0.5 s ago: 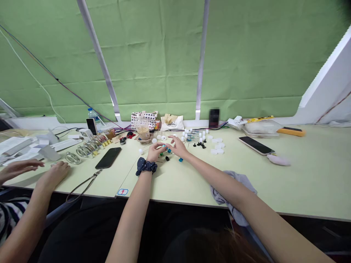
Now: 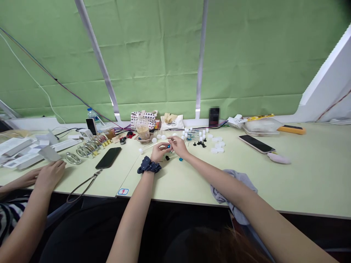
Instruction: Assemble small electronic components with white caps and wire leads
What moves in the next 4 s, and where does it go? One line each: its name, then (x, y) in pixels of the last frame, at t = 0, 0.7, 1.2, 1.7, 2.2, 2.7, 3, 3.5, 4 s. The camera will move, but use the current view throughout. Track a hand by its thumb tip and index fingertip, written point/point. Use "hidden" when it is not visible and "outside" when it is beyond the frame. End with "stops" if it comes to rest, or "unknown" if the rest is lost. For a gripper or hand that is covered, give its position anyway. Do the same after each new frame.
teal component with thin lead: (169, 147) (177, 143) (177, 138) (172, 143) (171, 143) (168, 142) (166, 145) (160, 144) (161, 145)
small white cap: (141, 150) (139, 151) (158, 146) (163, 146) (164, 145) hidden hidden hidden hidden
left hand: (171, 149)/(170, 146) (151, 150)/(148, 147) (163, 148)/(162, 144) (165, 147)/(164, 144) (165, 147)/(164, 143) (166, 146)/(165, 142) (167, 147)/(167, 143) (162, 144)/(161, 142) (164, 145)/(161, 142)
right hand: (169, 140)/(167, 139) (186, 131)/(182, 136) (190, 129)/(185, 133) (182, 131)/(179, 136) (180, 133)/(178, 137) (180, 131)/(177, 134) (177, 135)/(176, 137) (202, 149)/(203, 143) unknown

